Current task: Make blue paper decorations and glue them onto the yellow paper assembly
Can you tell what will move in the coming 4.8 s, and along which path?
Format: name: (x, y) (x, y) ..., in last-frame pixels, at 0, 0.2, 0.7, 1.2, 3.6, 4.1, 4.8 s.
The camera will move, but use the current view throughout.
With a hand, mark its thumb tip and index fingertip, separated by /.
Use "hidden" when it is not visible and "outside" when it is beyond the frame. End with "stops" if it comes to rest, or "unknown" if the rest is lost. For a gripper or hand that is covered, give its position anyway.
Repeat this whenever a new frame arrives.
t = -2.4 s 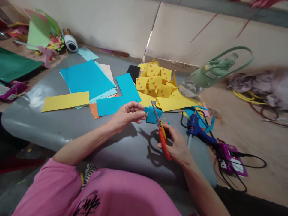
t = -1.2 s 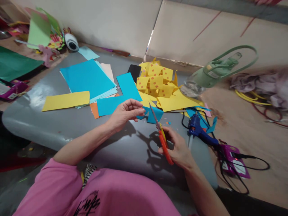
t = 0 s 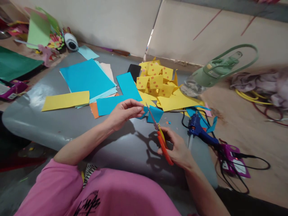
red and yellow scissors: (160, 132) (160, 132) (158, 131) (156, 129) hidden hidden (174, 136)
small orange paper dot: (143, 109) hidden hidden hidden (145, 118) (143, 117) (143, 114)
left hand: (145, 107)/(141, 106) (143, 108)/(139, 107) (141, 106)/(139, 99) (139, 111)/(140, 94) (148, 116)/(144, 116) (147, 115)/(142, 116) (147, 114)/(142, 116)
right hand: (153, 146)/(155, 130) (153, 146)/(155, 131) (152, 144)/(155, 130) (155, 139)/(158, 126) unknown

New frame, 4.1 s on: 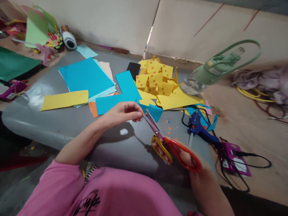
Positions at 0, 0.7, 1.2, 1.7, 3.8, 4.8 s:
red and yellow scissors: hidden (173, 134) (178, 128) (179, 130) (179, 115) (179, 115)
blue hot glue gun: (198, 127) (198, 127) (198, 127) (198, 127) (178, 118) (157, 116)
notched folded blue paper piece: (152, 112) (152, 112) (152, 112) (152, 112) (149, 107) (141, 110)
small orange paper dot: (142, 115) (142, 113) (143, 121) (145, 133) stops
left hand: (146, 114)/(141, 115) (146, 112)/(141, 115) (146, 124)/(142, 126) (148, 129)/(144, 130) (138, 103)/(140, 97) (140, 104)/(137, 105)

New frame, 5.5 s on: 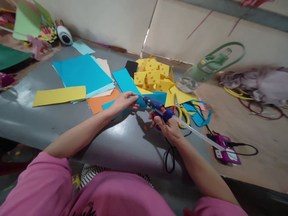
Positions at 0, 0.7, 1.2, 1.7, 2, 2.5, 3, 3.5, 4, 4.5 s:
blue hot glue gun: (160, 110) (158, 110) (158, 110) (158, 110) (157, 110) (157, 110) (157, 111) (179, 114) (193, 116) (188, 119)
notched folded blue paper piece: (145, 100) (149, 99) (149, 100) (149, 100) (149, 100) (150, 100) (150, 100) (146, 101) (150, 102) (148, 101)
right hand: (153, 115)/(149, 115) (152, 115)/(148, 117) (152, 114)/(150, 118) (150, 114)/(153, 121) (150, 114)/(152, 121) (150, 115)/(151, 120) (150, 115)/(150, 119) unknown

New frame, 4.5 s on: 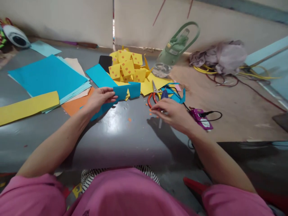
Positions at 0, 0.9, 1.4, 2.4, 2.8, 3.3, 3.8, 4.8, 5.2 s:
blue hot glue gun: (165, 95) (165, 95) (165, 95) (165, 95) (165, 95) (165, 95) (165, 101) (133, 103) (133, 102)
notched folded blue paper piece: (127, 92) (129, 92) (123, 97) (124, 93) (124, 95) (129, 91) stops
small orange paper dot: (150, 113) (127, 108) (120, 90) hidden hidden (118, 90) stops
right hand: (154, 110)/(153, 110) (126, 107)/(128, 108) (119, 90)/(122, 91) (122, 96)/(118, 92) (127, 94)/(119, 91) (132, 98)/(135, 102) (166, 107)/(165, 97) (130, 107)/(133, 111) (130, 106)/(134, 111)

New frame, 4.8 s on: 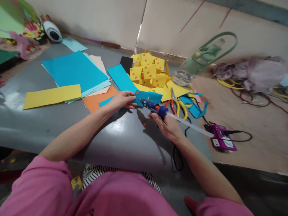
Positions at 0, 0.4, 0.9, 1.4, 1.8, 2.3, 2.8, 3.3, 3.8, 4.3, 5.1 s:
blue hot glue gun: (157, 109) (156, 108) (163, 110) (156, 108) (154, 109) (155, 108) (155, 109) (181, 109) (186, 115) stops
notched folded blue paper piece: (148, 97) (148, 97) (147, 98) (148, 97) (148, 97) (149, 97) (149, 97) (148, 99) (148, 100) (148, 99) (140, 101)
small orange paper dot: (144, 124) (144, 124) (144, 124) (144, 124) (144, 124) (144, 124) (144, 124) (144, 124) (144, 124) (144, 125) (139, 100)
right hand: (151, 112)/(150, 116) (150, 111)/(151, 116) (156, 114)/(156, 115) (150, 111)/(154, 116) (150, 112)/(155, 117) (150, 112)/(154, 116) (149, 112)/(154, 116) (176, 116)/(180, 109) (156, 122)/(155, 123) (145, 124)/(146, 125) (141, 98)/(140, 99)

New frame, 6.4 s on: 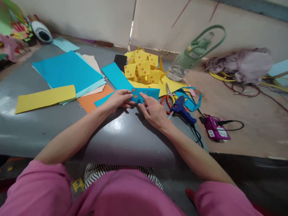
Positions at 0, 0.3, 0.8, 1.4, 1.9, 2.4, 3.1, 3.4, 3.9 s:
blue hot glue gun: (181, 108) (181, 108) (181, 108) (183, 107) (155, 107) (155, 107) stops
right hand: (139, 104)/(139, 94) (149, 98)/(150, 105) (156, 108)/(154, 109) (183, 113)/(183, 106) (149, 113)/(151, 118) stops

